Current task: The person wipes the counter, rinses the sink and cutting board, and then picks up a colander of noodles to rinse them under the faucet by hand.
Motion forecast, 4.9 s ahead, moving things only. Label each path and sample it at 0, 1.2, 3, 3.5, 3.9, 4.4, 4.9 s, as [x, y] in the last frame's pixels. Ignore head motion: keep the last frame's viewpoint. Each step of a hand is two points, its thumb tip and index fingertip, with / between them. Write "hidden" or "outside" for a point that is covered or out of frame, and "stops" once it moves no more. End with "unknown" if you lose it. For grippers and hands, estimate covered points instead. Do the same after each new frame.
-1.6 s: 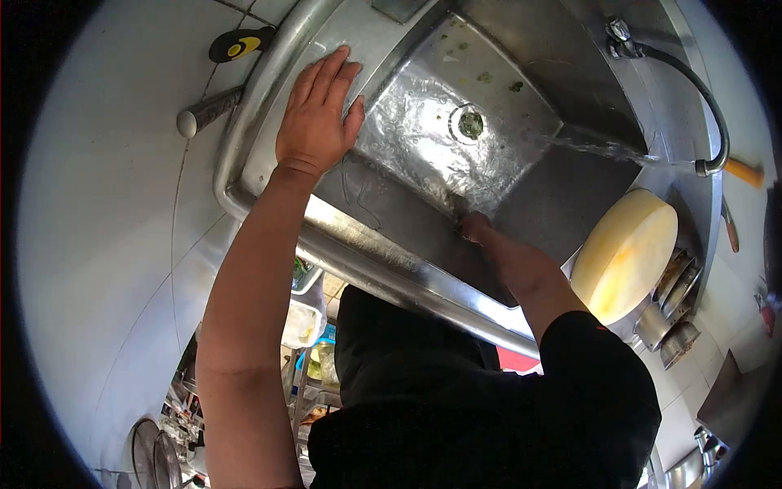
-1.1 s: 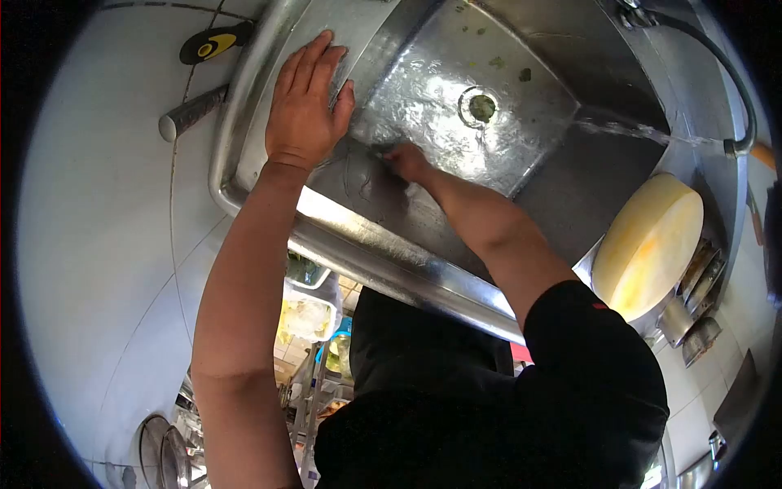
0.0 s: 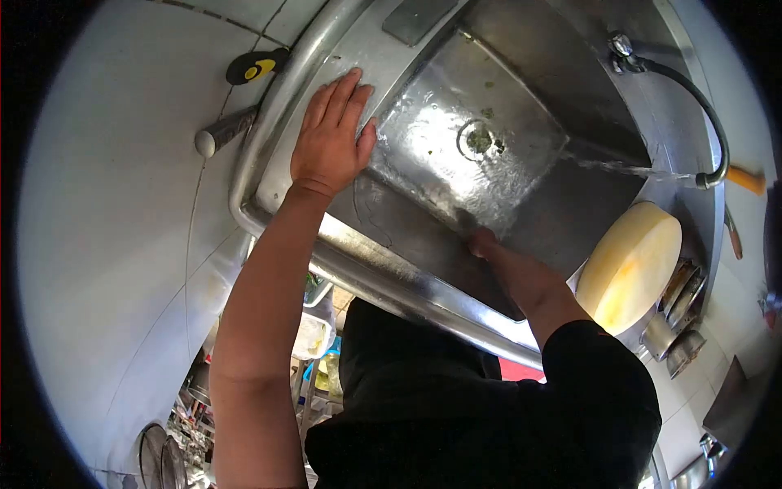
dark scouring pad: [466, 221] [410, 237] hidden hidden hidden hidden hidden
left hand: [370, 121]/[368, 88] [372, 118]/[372, 88] [445, 18]/outside [382, 338]/[372, 335] [435, 380]/[436, 376] [446, 410]/[447, 402] [451, 411]/[451, 405]
right hand: [471, 244]/[469, 241] [419, 228]/[422, 233] [596, 75]/[582, 70] [551, 96]/[546, 86] [488, 132]/[482, 122] [489, 223]/[486, 209] [528, 275]/[528, 261]

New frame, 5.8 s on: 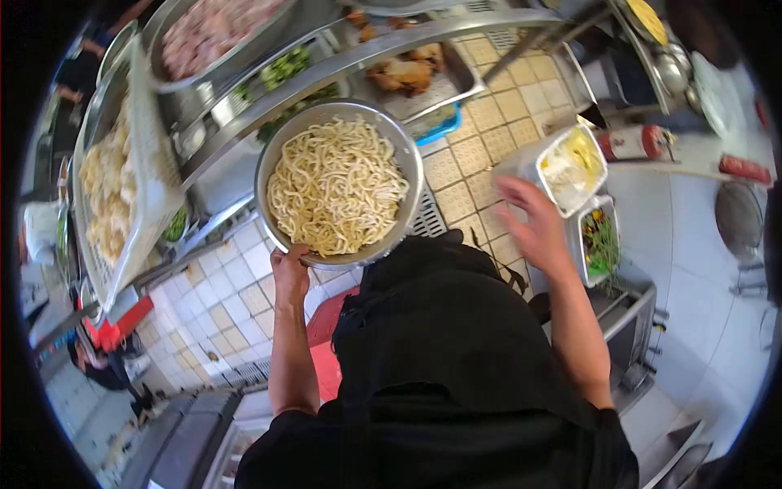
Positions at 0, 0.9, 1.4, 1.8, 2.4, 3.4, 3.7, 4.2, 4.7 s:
steel colander: [338, 183] [572, 245] [567, 220] [596, 185] [641, 240] [615, 249] [623, 255] [620, 307] [625, 325]
pile of pale noodles: [336, 187] [588, 242] [565, 218] [591, 183] [649, 238] [634, 243] [641, 250] [640, 313] [622, 326]
left hand: [304, 248]/[301, 237] [502, 225]/[512, 216] [505, 207]/[509, 196] [555, 178]/[553, 170] [604, 239]/[604, 233] [586, 256]/[583, 254] [601, 260]/[598, 258] [602, 304]/[603, 301] [626, 293]/[625, 292]
right hand: [507, 212]/[510, 183] [567, 264]/[576, 250] [576, 271]/[587, 264] [577, 246]/[584, 231] [633, 214]/[633, 199] [629, 234]/[627, 225] [612, 244]/[612, 227] [619, 335]/[622, 324] [625, 362]/[627, 361]

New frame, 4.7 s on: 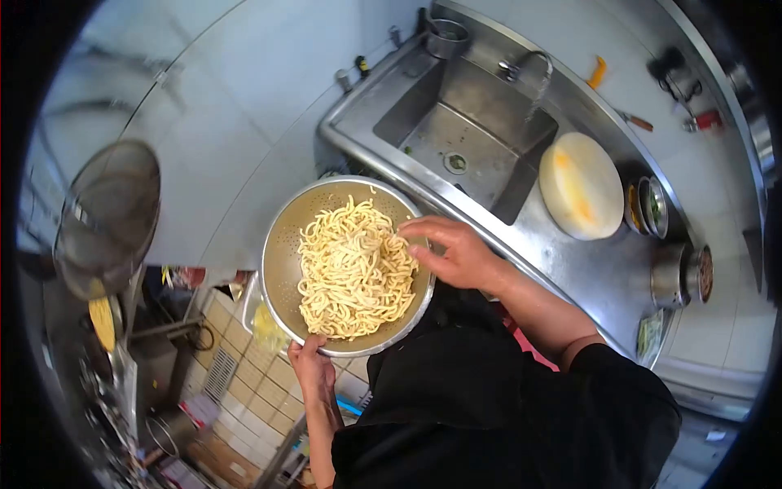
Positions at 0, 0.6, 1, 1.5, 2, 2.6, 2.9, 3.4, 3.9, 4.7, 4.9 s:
steel colander: [348, 265] [347, 277] [351, 268] [365, 241] stops
pile of pale noodles: [354, 269] [351, 277] [348, 273] [367, 242] [362, 238] [369, 235] [364, 240] [370, 232] stops
left hand: [322, 338]/[316, 323] [305, 322]/[306, 302] [325, 303]/[327, 293] [354, 287]/[354, 278] [229, 285]/[224, 272] [188, 285]/[154, 251] [190, 285]/[155, 251] [190, 284]/[158, 252] stops
right hand: [419, 252]/[408, 235] [540, 157]/[532, 148] [387, 223]/[371, 200] [383, 212]/[383, 223] [367, 243]/[375, 216] [371, 239]/[375, 217] [399, 234]/[404, 220] [347, 258]/[347, 214] [387, 234]/[397, 219] [354, 231]/[357, 205] [368, 223]/[380, 208]

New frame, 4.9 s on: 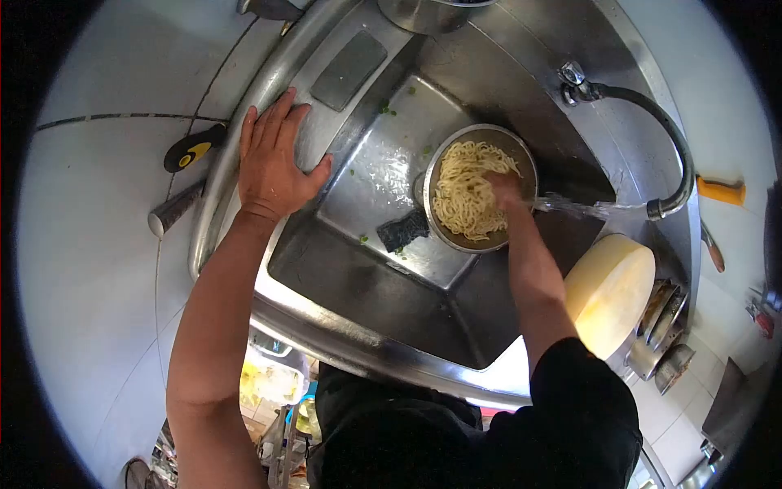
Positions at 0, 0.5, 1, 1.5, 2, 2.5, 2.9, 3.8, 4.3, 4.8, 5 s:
right hand: [480, 175]/[489, 167] [474, 172]/[502, 154] [467, 198]/[475, 181] [478, 183]/[484, 171] [464, 194]/[478, 173] [456, 219]/[472, 185] [491, 183]/[503, 174] [484, 180]/[501, 152] [485, 184]/[482, 181] [469, 219]/[482, 197] [479, 196]/[484, 186]

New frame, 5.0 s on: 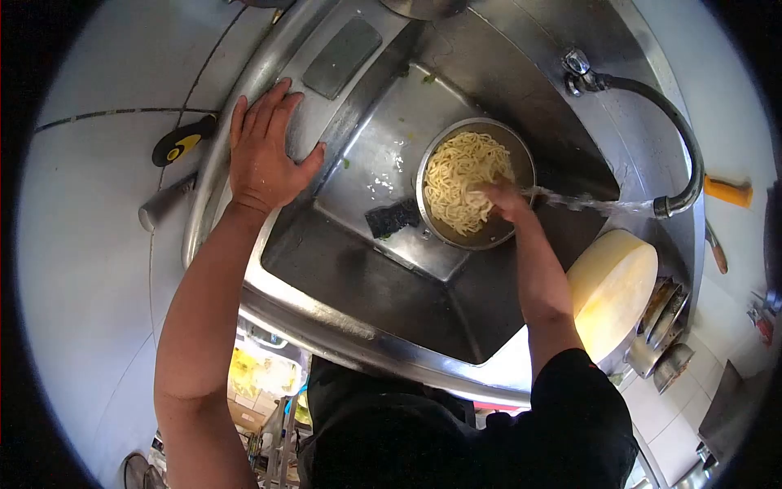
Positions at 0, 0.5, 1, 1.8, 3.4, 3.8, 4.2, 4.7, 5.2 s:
right hand: [479, 186]/[484, 175] [481, 174]/[485, 170] [468, 177]/[474, 152] [471, 175]/[489, 169] [443, 217]/[461, 192] [484, 185]/[489, 172] [459, 214]/[470, 201] [507, 167]/[505, 156] [479, 175]/[493, 158]

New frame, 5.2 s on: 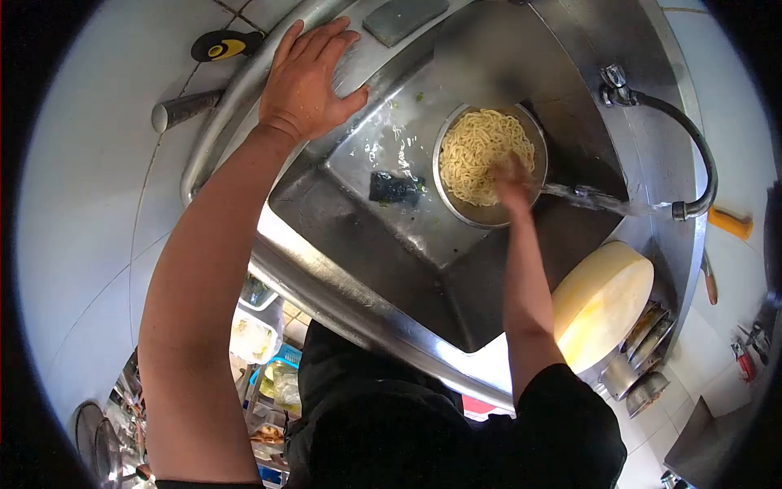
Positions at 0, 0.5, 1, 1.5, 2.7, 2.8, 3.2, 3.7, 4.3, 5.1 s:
pile of pale noodles: [484, 156] [488, 158] [496, 159] [493, 166] [491, 167] [497, 165] [491, 172] [494, 167] stops
right hand: [497, 165]/[512, 152] [495, 162]/[505, 157] [463, 171]/[469, 143] [514, 171]/[513, 166] [462, 187]/[468, 157] [470, 167]/[495, 151] [485, 165]/[503, 156] [459, 182]/[482, 160] [533, 173]/[526, 164] [527, 181]/[529, 171]

